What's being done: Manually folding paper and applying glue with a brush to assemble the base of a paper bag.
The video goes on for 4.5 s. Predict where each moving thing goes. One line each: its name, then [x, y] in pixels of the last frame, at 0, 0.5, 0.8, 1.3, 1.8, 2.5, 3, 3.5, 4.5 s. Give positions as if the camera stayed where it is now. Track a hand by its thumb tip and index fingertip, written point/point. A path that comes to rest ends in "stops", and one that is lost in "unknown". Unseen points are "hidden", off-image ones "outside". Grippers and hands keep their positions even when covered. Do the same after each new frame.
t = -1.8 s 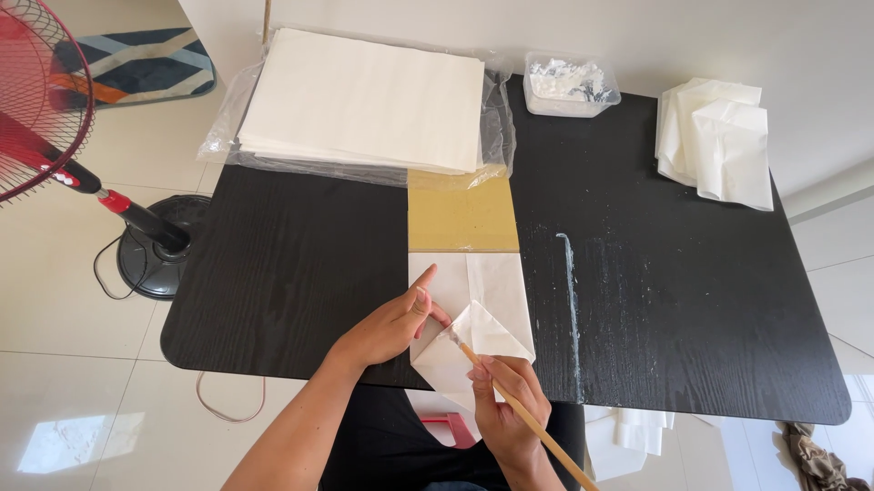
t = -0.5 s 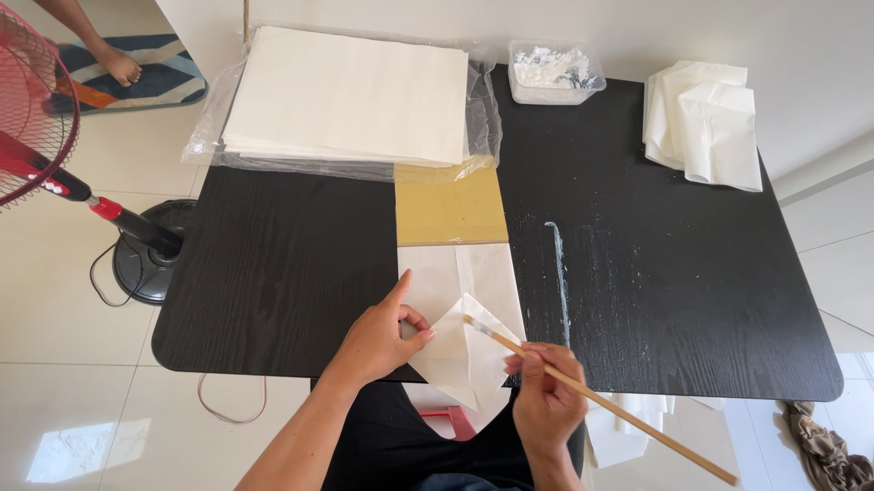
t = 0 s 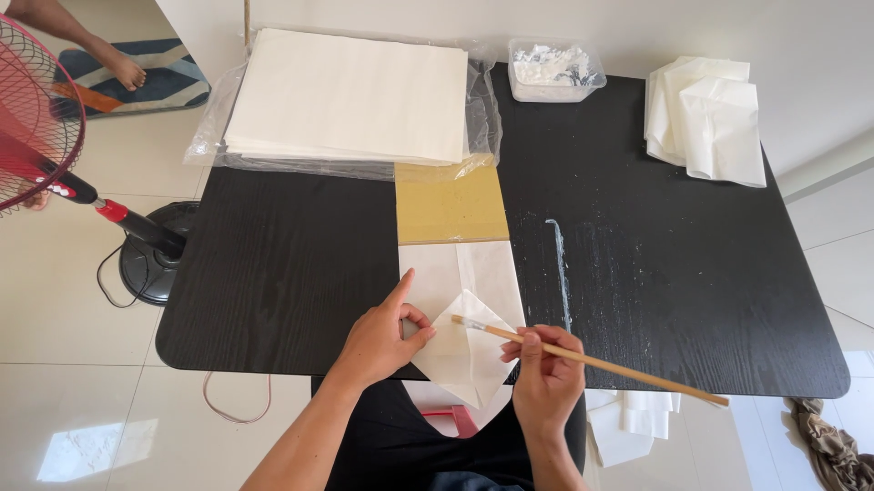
wooden-handled glue brush: [590, 360] [629, 356] [669, 401] [513, 400] [528, 402] [495, 412] [509, 400] [507, 395] [557, 380]
left hand: [432, 332]/[412, 269] [431, 332]/[411, 270] [430, 332]/[412, 270] [430, 340]/[399, 280] [435, 333]/[406, 282] [436, 337]/[406, 284] [436, 336]/[409, 287] [437, 336]/[410, 288] [439, 337]/[417, 297]
right hand: [533, 334]/[536, 332] [577, 331]/[576, 329] [591, 349]/[597, 346] [475, 366]/[476, 355] [496, 366]/[499, 360] [461, 378]/[465, 368] [484, 374]/[485, 358] [483, 370]/[483, 355] [504, 338]/[504, 327]

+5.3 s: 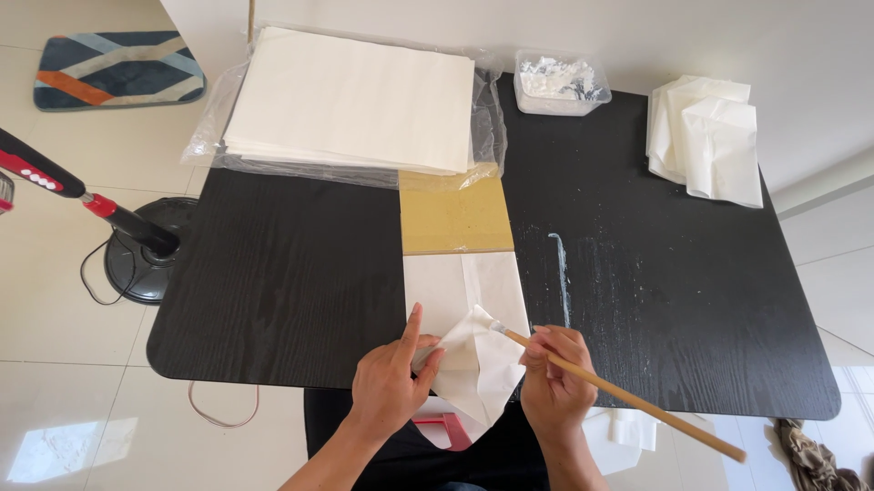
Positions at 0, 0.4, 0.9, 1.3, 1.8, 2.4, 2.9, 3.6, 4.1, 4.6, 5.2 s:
wooden-handled glue brush: [612, 389] [621, 371] [595, 319] [617, 308] [599, 290] [614, 243] [645, 101] [596, 112] stops
white folded paper bag: [467, 329] [467, 329] [468, 330] [468, 330] [471, 330] [473, 324] [472, 309] [466, 306] [474, 312] [474, 318] [467, 332]
left hand: [440, 352]/[420, 308] [439, 350]/[418, 307] [442, 352]/[404, 302] [440, 351]/[407, 304] [441, 350]/[416, 303] [441, 346]/[417, 301] [436, 335]/[415, 293] [428, 334]/[410, 304] [440, 324]/[421, 271] [471, 361]/[435, 290] [446, 344]/[441, 296]
right hand: [534, 347]/[537, 336] [525, 333]/[536, 320] [520, 309]/[526, 330] [539, 289]/[545, 305] [524, 305]/[529, 311] [528, 255]/[538, 254] [620, 80]/[616, 76] [569, 122]/[603, 87] [513, 332]/[514, 288] [491, 347]/[502, 315] [493, 351]/[493, 325]

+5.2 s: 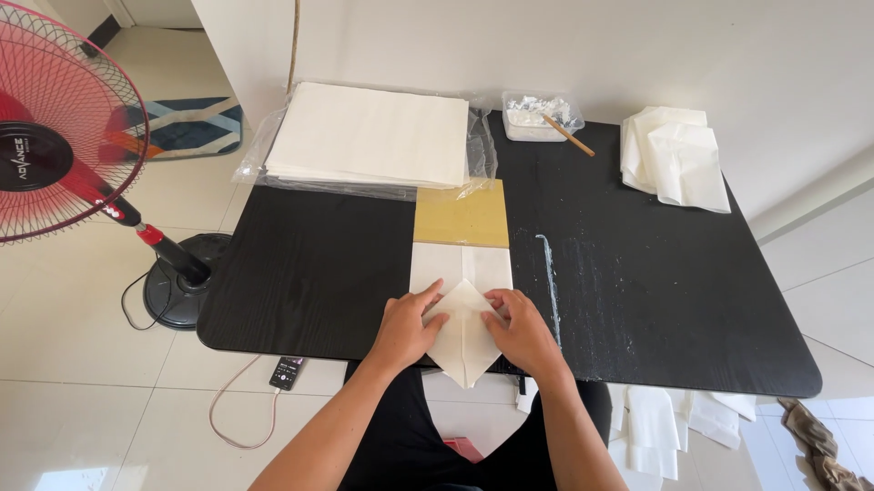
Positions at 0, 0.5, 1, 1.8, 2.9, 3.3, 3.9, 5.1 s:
wooden-handled glue brush: [567, 134] [567, 134] [567, 134] [567, 134] [569, 131] [597, 119] [602, 116] [623, 282]
left hand: [445, 318]/[440, 280] [445, 313]/[442, 266] [451, 337]/[462, 300] [461, 350]/[458, 327] [478, 324]/[464, 294] [466, 346]/[449, 321] [469, 353]/[465, 351] [462, 362]/[462, 340]
right hand: [484, 319]/[484, 301] [484, 315]/[476, 292] [479, 341]/[472, 310] [471, 353]/[464, 321] [565, 146]/[584, 135] [602, 110]/[598, 109] [628, 101]/[617, 107] [635, 266]/[605, 270]

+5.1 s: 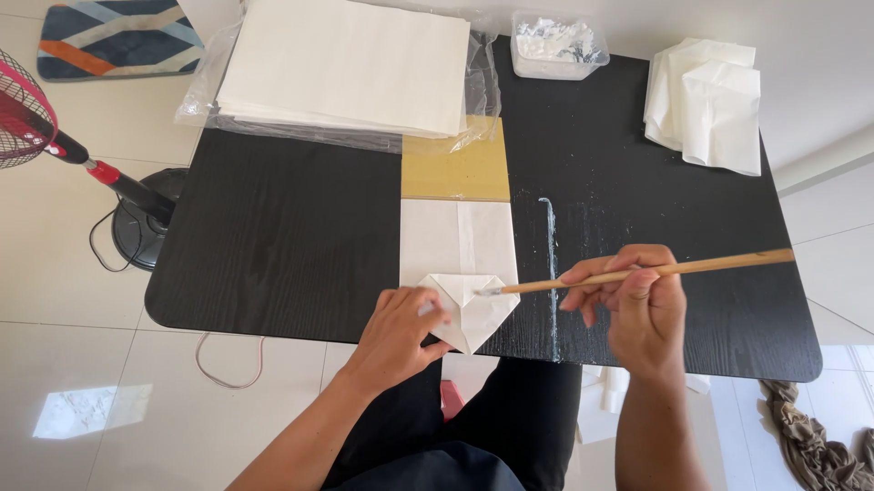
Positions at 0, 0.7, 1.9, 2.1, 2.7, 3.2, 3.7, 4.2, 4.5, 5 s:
wooden-handled glue brush: [634, 274] [558, 280] [600, 280] [565, 287] [560, 306] [605, 304] [575, 311] [589, 277] [544, 274] [565, 270]
left hand: [443, 344]/[445, 322] [458, 346]/[457, 288] [461, 346]/[454, 282] [465, 339]/[454, 281] [444, 336]/[453, 281] [465, 340]/[453, 281] [446, 339]/[453, 280] [449, 345]/[445, 283] stops
right hand: [658, 271]/[617, 267] [566, 281]/[540, 274] [556, 297]/[535, 305] [526, 302]/[510, 311] [527, 327]/[506, 338] [561, 323]/[533, 320] [546, 331]/[519, 338] [547, 293]/[543, 289] [509, 291]/[508, 296] [528, 292]/[527, 292]

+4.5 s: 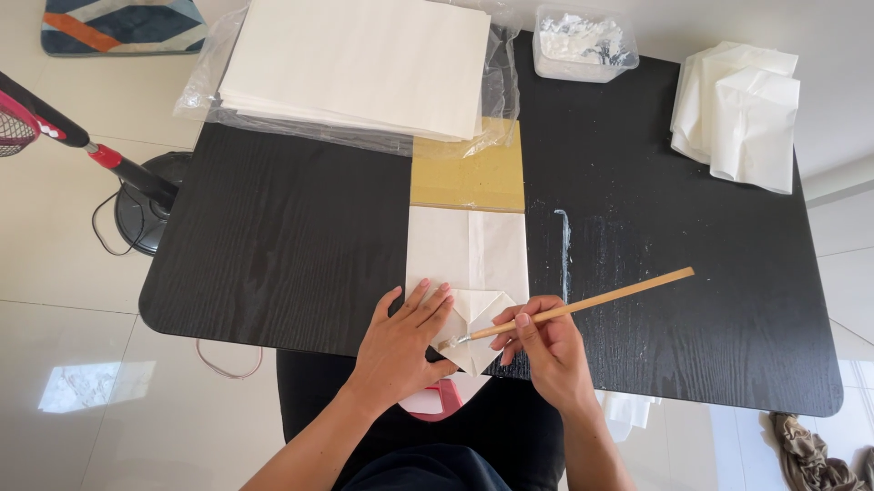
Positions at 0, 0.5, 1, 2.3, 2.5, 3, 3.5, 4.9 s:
wooden-handled glue brush: [567, 310] [590, 307] [616, 312] [560, 302] [575, 304] [615, 312] [592, 318] [604, 374]
left hand: [459, 359]/[452, 296] [458, 362]/[451, 299] [459, 363]/[452, 298] [460, 371]/[447, 283] [459, 372]/[445, 282] [466, 369]/[447, 284] [466, 370]/[454, 296] [461, 380]/[457, 301]
right hand: [524, 315]/[523, 320] [544, 317]/[543, 316] [571, 319]/[569, 319] [517, 311]/[520, 313] [526, 312]/[528, 312] [566, 320]/[563, 322] [546, 325]/[545, 323] [532, 369]/[530, 357]

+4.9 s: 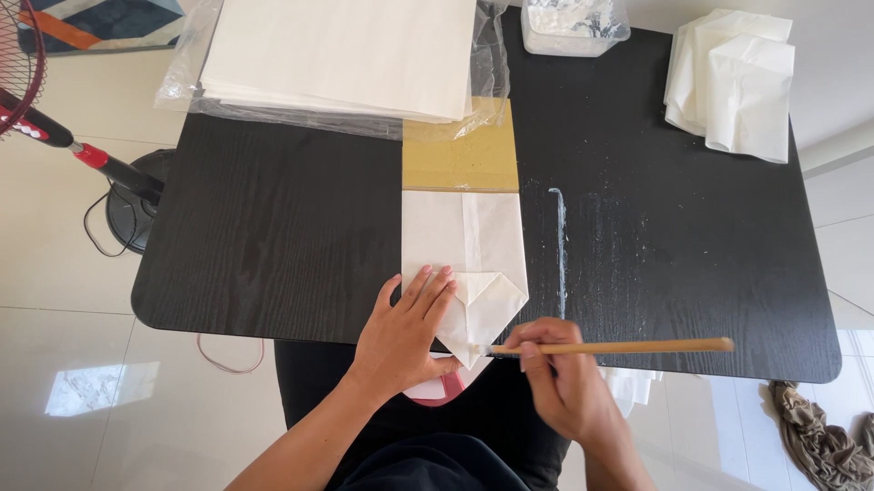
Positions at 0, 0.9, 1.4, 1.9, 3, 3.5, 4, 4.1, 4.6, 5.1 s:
wooden-handled glue brush: [601, 348] [605, 319] [629, 403] [631, 427] [629, 381] [613, 376] [607, 391] [608, 391] [597, 384] [609, 381]
right hand: [529, 347]/[526, 335] [564, 325]/[561, 321] [555, 371]/[545, 359] [565, 392]/[556, 386] [560, 370]/[549, 377] [550, 371]/[536, 380] [546, 370]/[534, 373] [548, 376]/[536, 383] [542, 367]/[531, 373] [548, 364]/[539, 371]

